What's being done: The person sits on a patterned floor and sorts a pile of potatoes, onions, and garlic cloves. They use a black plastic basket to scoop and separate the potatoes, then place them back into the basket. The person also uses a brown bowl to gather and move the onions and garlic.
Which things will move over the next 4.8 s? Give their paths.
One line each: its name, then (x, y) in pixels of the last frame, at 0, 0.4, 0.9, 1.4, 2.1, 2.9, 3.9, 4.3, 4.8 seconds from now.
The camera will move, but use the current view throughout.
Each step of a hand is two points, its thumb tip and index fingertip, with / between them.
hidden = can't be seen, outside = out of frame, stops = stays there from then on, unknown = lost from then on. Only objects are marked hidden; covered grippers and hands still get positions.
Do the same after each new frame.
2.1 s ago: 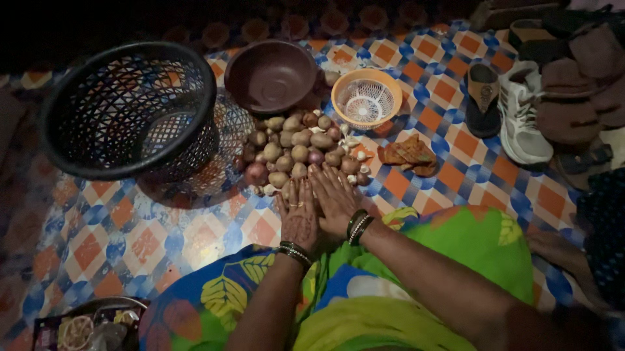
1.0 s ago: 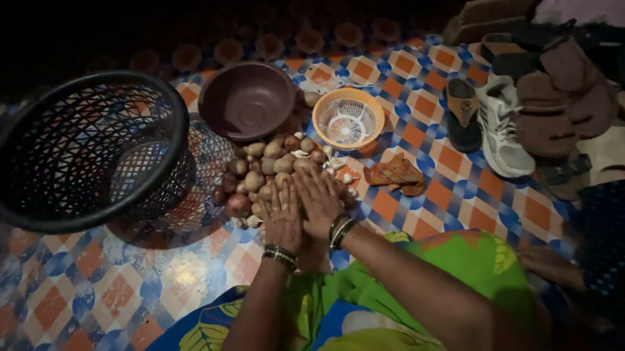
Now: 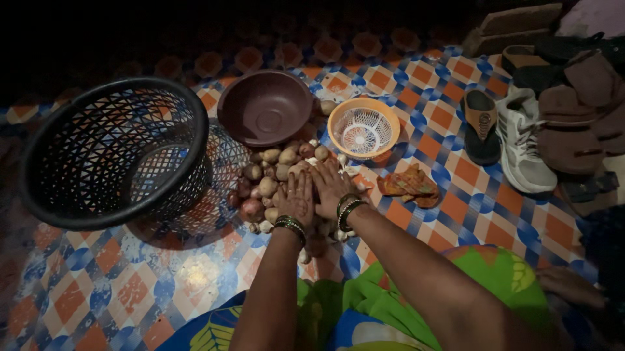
black plastic mesh basket: (119, 154) (119, 154) (119, 154) (119, 154) (119, 154) (119, 154) (126, 144) (203, 125) (265, 148)
pile of potatoes, onions and garlic: (293, 191) (291, 191) (291, 187) (293, 183) (297, 188) (291, 194) (286, 203) (281, 251) (281, 251)
left hand: (309, 198)/(307, 173) (312, 201)/(307, 171) (310, 201)/(306, 176) (310, 202)/(306, 176) (310, 228)/(298, 197) (294, 222)/(268, 198) (137, 206)/(121, 211) (169, 199)/(131, 173) (179, 160)/(155, 90)
right hand: (318, 208)/(315, 166) (316, 206)/(312, 165) (316, 207)/(313, 169) (317, 210)/(313, 168) (320, 213)/(318, 178) (329, 209)/(336, 180) (322, 209)/(326, 176) (305, 210)/(307, 176) (290, 245)/(276, 217)

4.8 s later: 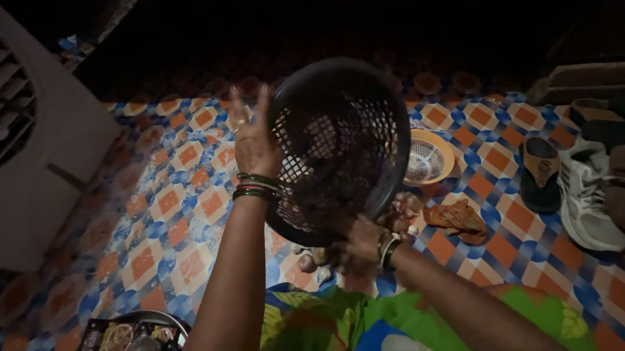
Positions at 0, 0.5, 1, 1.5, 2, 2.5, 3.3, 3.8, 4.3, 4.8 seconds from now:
black plastic mesh basket: (334, 151) (334, 154) (339, 146) (356, 142) (360, 139) (360, 140) (378, 152) (385, 145) (378, 129) (381, 136)
left hand: (260, 152)/(256, 92) (262, 143)/(272, 89) (292, 142)/(266, 95) (292, 156)/(283, 114) (291, 151)/(286, 105) (297, 146)/(286, 104) (306, 151)/(309, 103) (309, 151)/(303, 107) (303, 149)/(297, 104) (307, 153)/(304, 107)
right hand: (336, 246)/(325, 219) (308, 251)/(306, 228) (346, 242)/(339, 217) (298, 236)/(304, 196) (328, 243)/(328, 205) (373, 236)/(367, 204) (379, 226)/(376, 210) (359, 166)/(372, 141) (348, 160)/(345, 138) (385, 151)/(379, 142)

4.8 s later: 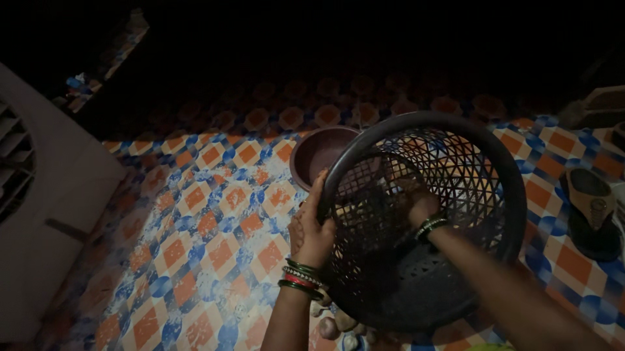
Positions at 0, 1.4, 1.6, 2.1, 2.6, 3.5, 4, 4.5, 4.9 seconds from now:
black plastic mesh basket: (422, 220) (428, 219) (431, 220) (425, 217) (428, 216) (424, 219) (388, 200) (362, 191) (417, 227)
left hand: (325, 222)/(320, 173) (337, 229)/(330, 180) (339, 231)/(331, 181) (335, 226)/(326, 179) (336, 221)/(328, 174) (337, 218)/(333, 171) (312, 205)/(286, 171) (354, 251)/(362, 235) (378, 231)/(364, 216)
right hand: (408, 201)/(400, 190) (396, 194)/(397, 186) (393, 194)/(395, 186) (395, 196)/(398, 189) (395, 185)/(398, 180) (339, 240)/(341, 229) (420, 298)/(401, 268) (437, 214)/(419, 203) (418, 192)/(435, 140)

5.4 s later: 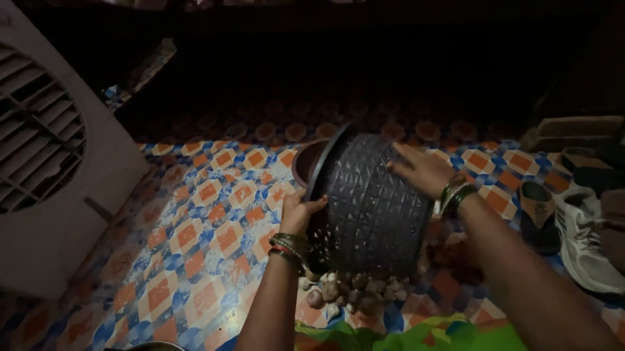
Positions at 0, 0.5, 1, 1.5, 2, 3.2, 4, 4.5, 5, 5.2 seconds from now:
black plastic mesh basket: (369, 203) (344, 190) (351, 193) (356, 195) (357, 200) (340, 194) (355, 203) (366, 200) (365, 207) (372, 202)
orange cloth rag: (454, 259) (445, 259) (414, 136) (375, 131) (326, 130) (389, 142) (344, 141) (348, 126) (333, 138) (357, 127)
left hand: (325, 197)/(327, 191) (291, 195)/(289, 191) (297, 182)/(301, 188) (294, 178)/(293, 188) (296, 179)/(295, 189) (274, 184)/(267, 188) (283, 170)/(284, 170) (301, 166)/(297, 157) (313, 163)/(309, 135) (346, 158)/(339, 135)
right hand: (391, 167)/(398, 145) (441, 258)/(440, 253) (424, 158)/(418, 143) (389, 139)/(370, 126) (353, 146)/(329, 139) (406, 153)/(388, 138) (372, 152)/(344, 142) (359, 138)/(348, 124) (356, 139)/(340, 128) (371, 131)/(359, 120)

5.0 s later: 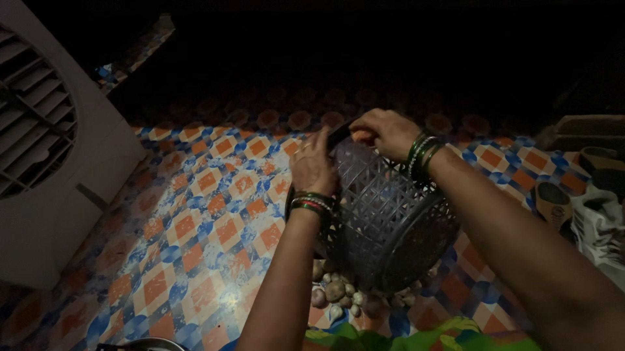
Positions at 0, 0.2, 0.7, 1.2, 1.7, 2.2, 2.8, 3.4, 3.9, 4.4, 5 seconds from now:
black plastic mesh basket: (383, 210) (391, 205) (394, 201) (384, 191) (379, 190) (377, 191) (386, 192) (389, 201) (373, 204) (390, 179) (369, 188)
orange cloth rag: (362, 135) (390, 121) (414, 160) (420, 239) (418, 226) (448, 217) (439, 140) (430, 135) (429, 156) (439, 148) (450, 138)
left hand: (328, 159)/(324, 128) (366, 156)/(358, 130) (349, 156)/(344, 135) (332, 150)/(323, 131) (310, 151)/(310, 134) (307, 159)/(306, 140) (312, 160)/(312, 142) (309, 165)/(313, 145) (286, 168)/(288, 154) (315, 208)/(301, 197) (322, 245)/(318, 231)
right hand: (377, 135)/(360, 121) (393, 126)/(380, 113) (443, 167)/(415, 150) (426, 250)/(423, 232) (433, 245)/(433, 218) (445, 236)/(453, 217) (444, 158)/(437, 148) (428, 135)/(421, 132) (431, 172)/(425, 160) (477, 182)/(467, 181) (453, 154)/(458, 139)

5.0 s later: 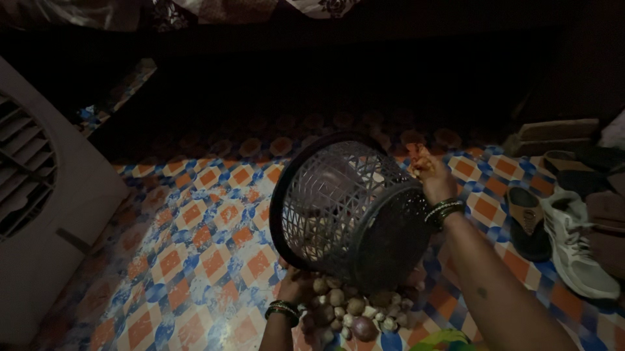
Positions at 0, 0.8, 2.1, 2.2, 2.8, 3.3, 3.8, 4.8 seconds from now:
black plastic mesh basket: (352, 211) (361, 217) (219, 244) (224, 240) (220, 236) (221, 241) (188, 201) (210, 229)
orange cloth rag: (418, 157) (390, 158) (319, 262) (303, 287) (290, 285) (294, 287) (310, 266) (400, 265)
left hand: (311, 272)/(307, 258) (307, 195)/(308, 204) (190, 307)/(201, 306) (193, 306)/(205, 299) (189, 304)/(201, 302) (193, 306)/(208, 311) (172, 225)/(158, 228) (289, 268)/(280, 246)
right hand: (422, 171)/(425, 157) (408, 173)/(399, 159) (322, 236)/(311, 245) (310, 241)/(300, 252) (281, 254)/(291, 253) (283, 255)/(290, 255) (307, 239)/(300, 247) (399, 245)/(397, 243)

